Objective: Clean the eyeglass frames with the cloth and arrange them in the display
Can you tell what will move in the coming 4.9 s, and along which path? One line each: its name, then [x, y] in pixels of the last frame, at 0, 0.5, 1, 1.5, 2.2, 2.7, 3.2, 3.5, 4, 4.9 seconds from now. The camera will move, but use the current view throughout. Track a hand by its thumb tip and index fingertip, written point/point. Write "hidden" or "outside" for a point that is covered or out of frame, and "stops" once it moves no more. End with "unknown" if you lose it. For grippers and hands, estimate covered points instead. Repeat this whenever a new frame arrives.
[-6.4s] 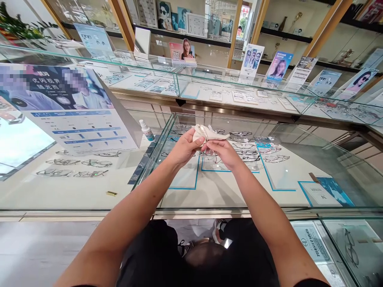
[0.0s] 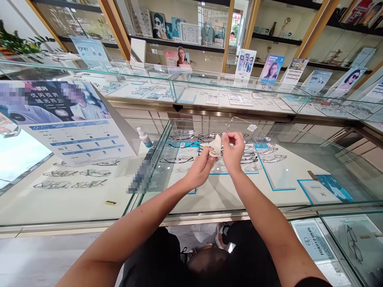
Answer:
cream cleaning cloth: [215, 147] [223, 177] [225, 193] stops
thin rose-gold wire eyeglasses: [226, 140] [236, 125] [216, 144] [211, 145] [210, 107] [214, 64] [213, 73] [215, 75] [213, 76] [212, 78]
left hand: [215, 156]/[214, 157] [228, 172]/[227, 177] [208, 149]/[195, 129] [213, 153]/[203, 138] [197, 113]/[175, 91] [199, 81]/[158, 33] [201, 85]/[170, 54] [204, 85]/[175, 55] [205, 86]/[179, 54] [204, 88]/[179, 54]
right hand: [224, 132]/[225, 139] [237, 126]/[235, 129] [223, 140]/[224, 144] [216, 147]/[219, 153] [227, 124]/[242, 90] [237, 94]/[267, 52] [232, 96]/[249, 67] [233, 94]/[251, 68] [236, 94]/[250, 70] [236, 95]/[246, 73]

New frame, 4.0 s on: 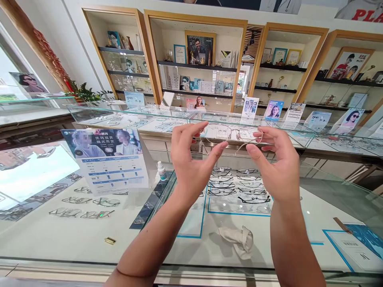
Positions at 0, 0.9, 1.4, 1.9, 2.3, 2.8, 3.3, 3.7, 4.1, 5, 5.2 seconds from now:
right hand: [248, 146]/[257, 130] [247, 147]/[255, 131] [251, 146]/[257, 130] [252, 145]/[257, 130] [252, 145]/[255, 128] [252, 146]/[254, 128] [252, 146]/[254, 130] [254, 146]/[257, 131] [254, 146]/[255, 129] [249, 145]/[249, 127] [249, 145]/[250, 127]

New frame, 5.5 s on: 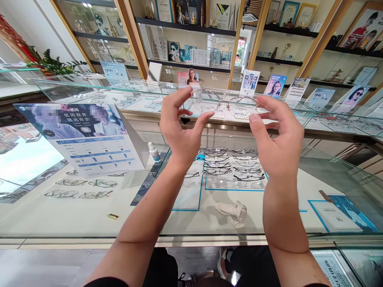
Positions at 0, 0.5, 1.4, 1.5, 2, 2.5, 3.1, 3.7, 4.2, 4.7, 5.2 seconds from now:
thin rose-gold wire eyeglasses: [224, 102] [223, 142] [211, 154] [211, 154] [210, 156] [212, 156] [216, 162] [214, 161] [212, 161] [191, 163] [188, 166]
left hand: [211, 116]/[189, 89] [210, 151]/[193, 133] [207, 164]/[195, 148] [207, 164]/[195, 148] [208, 162]/[197, 147] [211, 166]/[202, 150] [215, 171]/[212, 157] [210, 168]/[206, 155] [218, 167]/[215, 169] [194, 160]/[194, 162] [186, 165]/[187, 165]
right hand: [253, 119]/[255, 98] [252, 141]/[249, 132] [230, 158]/[226, 150] [230, 158]/[225, 150] [230, 160]/[221, 155] [230, 162]/[225, 155] [223, 167]/[223, 170] [222, 165]/[223, 167] [217, 168]/[213, 166] [229, 163]/[229, 161] [228, 162]/[229, 160]

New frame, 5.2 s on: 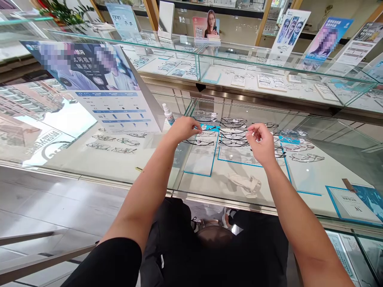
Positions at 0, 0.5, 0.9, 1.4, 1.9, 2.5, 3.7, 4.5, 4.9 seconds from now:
black-framed eyeglasses: [205, 122] [205, 122] [207, 122] [259, 119] [257, 122] [246, 125] [240, 113] [252, 119] [254, 120]
left hand: [200, 132]/[201, 133] [203, 127]/[203, 129] [202, 128]/[205, 126] [231, 139]/[236, 123] [232, 135]/[234, 131] [232, 133]/[228, 134] [221, 123]/[220, 126] [226, 130]/[224, 133] [228, 130]/[225, 134]
right hand: [247, 133]/[248, 131] [247, 132]/[246, 132] [246, 133]/[245, 131] [234, 135]/[235, 135] [241, 134]/[241, 137] [239, 135]/[239, 139] [231, 145]/[224, 129] [252, 133]/[260, 109] [240, 138]/[239, 122]

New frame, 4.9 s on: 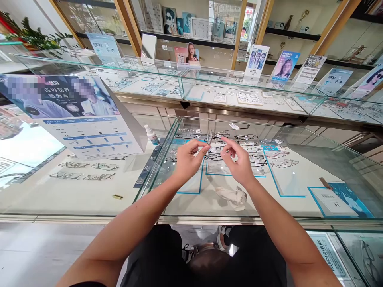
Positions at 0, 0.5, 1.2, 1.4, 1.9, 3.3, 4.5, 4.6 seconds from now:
black-framed eyeglasses: [220, 143] [218, 151] [239, 149] [238, 149] [237, 147] [221, 152] [237, 142] [238, 141]
small white spray bottle: [152, 136] [152, 136] [152, 137] [151, 135] [165, 126] [201, 149] [175, 130] hidden
left hand: [211, 146]/[209, 150] [219, 154]/[216, 156] [161, 132]/[142, 120] [161, 133]/[147, 127] [176, 128]/[171, 125] [206, 143]/[206, 151] [181, 127]/[181, 133] unknown
right hand: [222, 152]/[220, 138] [213, 158]/[210, 153] [231, 146]/[225, 146] [229, 146]/[224, 145] [235, 144]/[226, 146] [216, 158]/[213, 163] [235, 143]/[233, 149] [237, 143]/[234, 147]

